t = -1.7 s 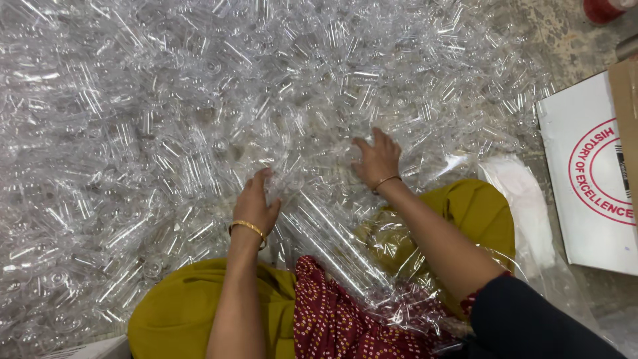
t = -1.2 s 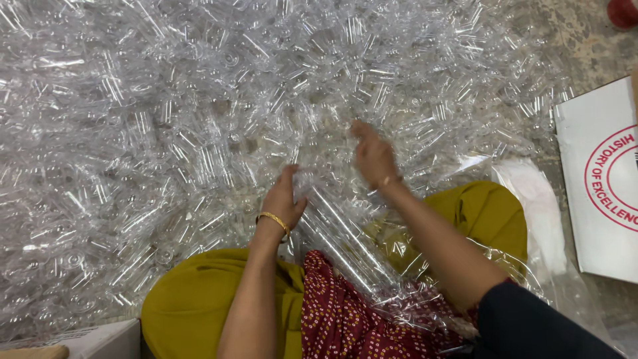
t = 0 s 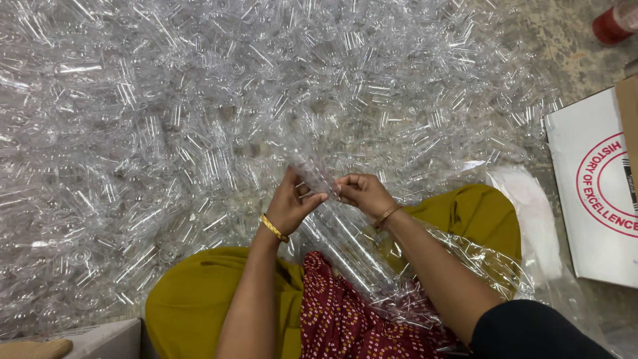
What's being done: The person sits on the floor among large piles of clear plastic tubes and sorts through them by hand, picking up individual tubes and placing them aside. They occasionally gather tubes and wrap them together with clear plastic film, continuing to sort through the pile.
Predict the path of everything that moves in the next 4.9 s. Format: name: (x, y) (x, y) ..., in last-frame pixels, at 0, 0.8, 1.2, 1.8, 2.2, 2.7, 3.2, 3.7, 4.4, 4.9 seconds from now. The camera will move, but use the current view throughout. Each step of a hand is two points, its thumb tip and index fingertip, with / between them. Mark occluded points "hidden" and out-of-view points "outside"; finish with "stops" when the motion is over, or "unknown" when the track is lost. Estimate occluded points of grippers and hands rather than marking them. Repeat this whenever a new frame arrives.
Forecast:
stack of nested clear plastic tubes: (307, 170) (292, 169) (276, 159) (269, 160) (302, 163) (291, 160) (295, 158) (299, 152) (293, 125) (317, 146)
left hand: (323, 196)/(310, 167) (294, 190)/(280, 160) (270, 184)/(259, 153) (252, 190)/(244, 162) (274, 194)/(270, 164) (265, 194)/(259, 165) (268, 189)/(264, 161) (266, 182)/(265, 154) (300, 184)/(284, 160) (318, 199)/(314, 176)
right hand: (340, 187)/(334, 185) (379, 118)/(376, 114) outside (361, 162)/(353, 135) (349, 153)/(335, 122) (360, 169)/(356, 151) (355, 167)/(358, 151) (385, 138)/(389, 115) (342, 179)/(345, 166) (349, 134)/(353, 114)

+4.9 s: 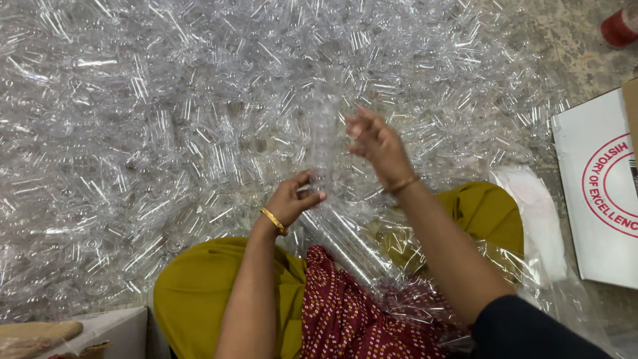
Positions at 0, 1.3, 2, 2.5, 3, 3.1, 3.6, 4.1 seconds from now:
stack of nested clear plastic tubes: (322, 145) (257, 123) (261, 123) (259, 133) (287, 130) (288, 130) (294, 139) (281, 161)
left hand: (322, 196)/(319, 174) (293, 162)/(283, 140) (295, 164)/(285, 145) (290, 167)/(281, 145) (290, 171)/(289, 152) (294, 170)/(293, 153) (301, 170)/(295, 154) (270, 159)/(262, 144)
right hand: (354, 132)/(358, 113) (322, 185)/(317, 170) (322, 184)/(320, 183) (331, 180)/(329, 156) (315, 210)/(314, 186) (315, 210)/(314, 184) (315, 211)/(319, 182) (323, 218)/(321, 185)

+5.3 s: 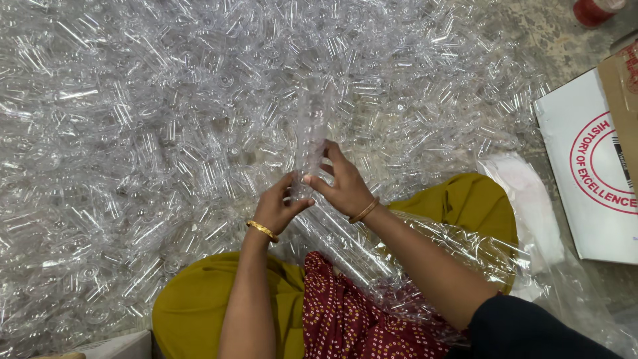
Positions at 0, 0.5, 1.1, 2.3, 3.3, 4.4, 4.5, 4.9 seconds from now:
stack of nested clear plastic tubes: (311, 135) (264, 127) (262, 128) (239, 123) (307, 141) (274, 129) (275, 130) (268, 170)
left hand: (312, 204)/(294, 173) (301, 183)/(286, 173) (301, 178)/(285, 166) (284, 170)/(272, 157) (308, 190)/(291, 163) (304, 179)/(284, 160) (302, 178)/(285, 158) (250, 155)/(252, 145)
right hand: (306, 178)/(317, 141) (305, 201)/(303, 194) (313, 194)/(314, 194) (339, 197)/(333, 171) (330, 113)/(326, 101) (311, 200)/(313, 157) (307, 197)/(303, 163) (305, 225)/(306, 192)

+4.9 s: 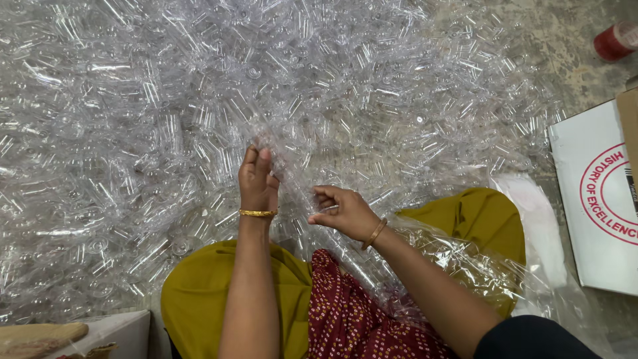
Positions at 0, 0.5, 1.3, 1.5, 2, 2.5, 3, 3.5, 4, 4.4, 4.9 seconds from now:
stack of nested clear plastic tubes: (281, 165) (283, 160) (311, 195) (340, 124) (316, 110) (311, 103) (305, 126) (286, 161) (290, 159) (393, 108) (503, 133)
clear plastic bag holding stacked tubes: (401, 261) (401, 261) (401, 261) (401, 261) (401, 261) (401, 261) (401, 261) (401, 261) (401, 261) (401, 261) (392, 249)
left hand: (266, 147)/(268, 138) (258, 151)/(272, 137) (239, 148)/(236, 144) (290, 167)/(280, 149) (314, 180)/(307, 157) (308, 178)/(311, 176) (271, 162)/(256, 151) (275, 162)/(275, 145) (273, 158)/(277, 138) (405, 254)/(408, 246) (449, 274)/(457, 258)
right hand: (311, 223)/(315, 191) (316, 227)/(316, 200) (337, 227)/(333, 202) (343, 173)/(348, 136) (317, 182)/(318, 144) (315, 179)/(319, 143) (321, 193)/(326, 157) (313, 218)/(318, 191) (319, 218)/(324, 191) (395, 182)/(406, 157) (486, 224)/(501, 195)

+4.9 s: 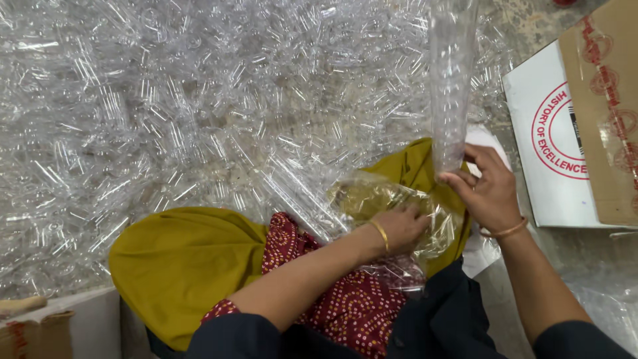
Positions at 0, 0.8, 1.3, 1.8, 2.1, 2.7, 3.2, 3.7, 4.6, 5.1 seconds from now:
stack of nested clear plastic tubes: (452, 85) (467, 198) (463, 200) (359, 182) hidden hidden hidden hidden hidden hidden
clear plastic bag holding stacked tubes: (364, 214) (363, 181) (359, 176) (385, 202) (385, 206) (332, 207) stops
stack of nested clear plastic tubes: hidden hidden hidden hidden hidden hidden (254, 162) (259, 158) (250, 154) (258, 143)
left hand: (417, 232)/(425, 216) (416, 133)/(430, 123) (451, 173)/(468, 148) (524, 250)/(529, 214) (384, 129)/(379, 124) (234, 161)/(235, 141) (259, 167)/(252, 149) (261, 158)/(254, 143) (240, 143)/(237, 131) (231, 126)/(262, 118)
right hand: (442, 177)/(455, 148) (496, 238)/(503, 208) (483, 237)/(491, 207) (384, 221)/(375, 194) (489, 233)/(477, 220) (311, 122)/(306, 104) (297, 122)/(292, 96) (311, 93)/(307, 93) (286, 124)/(284, 124) (508, 40)/(521, 22)

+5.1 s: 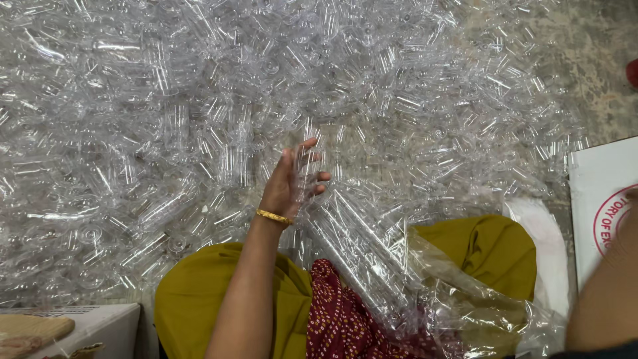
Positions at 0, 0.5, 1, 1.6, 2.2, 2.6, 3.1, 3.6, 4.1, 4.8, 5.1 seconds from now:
stack of nested clear plastic tubes: (304, 170) (301, 180) (321, 190) (318, 181) (316, 169) (324, 168) (330, 171) (333, 166) (333, 165) (258, 114) (267, 112)
left hand: (283, 149)/(311, 143) (283, 153)/(310, 151) (323, 181)/(324, 167) (333, 185)/(317, 167) (326, 180)/(308, 149) (330, 188)/(319, 157) (332, 192)/(322, 158) (331, 189)/(322, 153) (332, 191)/(324, 155) (291, 161)/(261, 127) (307, 161)/(278, 128)
right hand: (587, 118)/(604, 103) (368, 158)/(368, 136) (376, 150)/(377, 130) (379, 135)/(378, 127) (364, 149)/(376, 139) (372, 138)/(362, 121) (355, 166)/(339, 145) (403, 157)/(400, 136) (388, 133)/(395, 126) (364, 167)/(369, 151) (324, 182)/(319, 173)

